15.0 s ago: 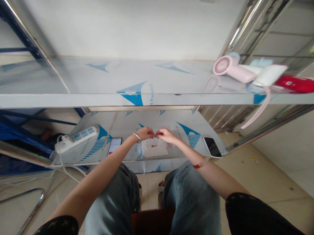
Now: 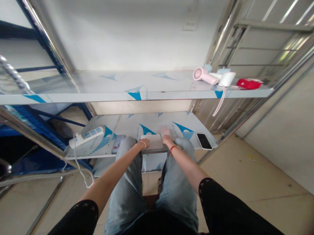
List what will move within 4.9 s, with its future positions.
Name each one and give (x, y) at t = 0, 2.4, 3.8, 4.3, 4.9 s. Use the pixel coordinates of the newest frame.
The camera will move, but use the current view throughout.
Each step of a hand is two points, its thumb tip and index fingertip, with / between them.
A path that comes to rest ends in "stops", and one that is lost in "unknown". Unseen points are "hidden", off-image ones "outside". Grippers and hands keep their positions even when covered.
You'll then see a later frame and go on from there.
left hand: (148, 146)/(149, 143) (148, 142)/(150, 138) (154, 130)/(155, 131) unknown
right hand: (163, 141)/(164, 139) (163, 127)/(161, 127) (155, 129)/(153, 132) stops

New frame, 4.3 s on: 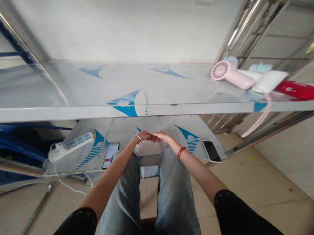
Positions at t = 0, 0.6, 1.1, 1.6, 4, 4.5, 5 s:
right hand: (152, 135)/(151, 140) (153, 138)/(152, 141) (151, 137)/(151, 141) (149, 135)/(149, 138) (155, 142)/(165, 141) (157, 145)/(164, 144) (164, 145)/(175, 145)

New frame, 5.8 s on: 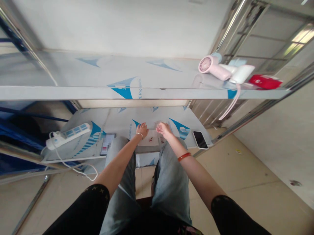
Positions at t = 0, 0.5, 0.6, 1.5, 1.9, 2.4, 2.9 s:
left hand: (149, 130)/(148, 127) (145, 124)/(145, 124) (141, 127)/(141, 127) (140, 131)/(141, 131) (141, 130)/(142, 130) (139, 131)/(140, 131) (141, 129)/(140, 129)
right hand: (159, 125)/(158, 124) (143, 130)/(142, 132) (145, 132)/(145, 133) (146, 130)/(146, 130) stops

